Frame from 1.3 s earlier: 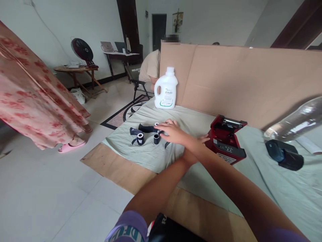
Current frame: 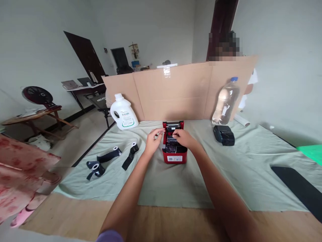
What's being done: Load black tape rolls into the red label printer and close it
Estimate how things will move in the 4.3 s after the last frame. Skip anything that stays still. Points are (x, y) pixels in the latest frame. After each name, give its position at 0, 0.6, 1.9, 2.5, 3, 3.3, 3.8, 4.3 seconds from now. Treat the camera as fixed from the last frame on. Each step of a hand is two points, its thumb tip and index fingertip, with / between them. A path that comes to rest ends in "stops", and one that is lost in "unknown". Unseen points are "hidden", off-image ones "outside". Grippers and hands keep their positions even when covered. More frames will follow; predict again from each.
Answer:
left hand: (161, 133)/(165, 131) (168, 151)/(173, 148) (164, 151)/(166, 145) (162, 149)/(164, 143) stops
right hand: (174, 136)/(172, 137) (176, 131)/(177, 137) (184, 141)/(183, 134) stops

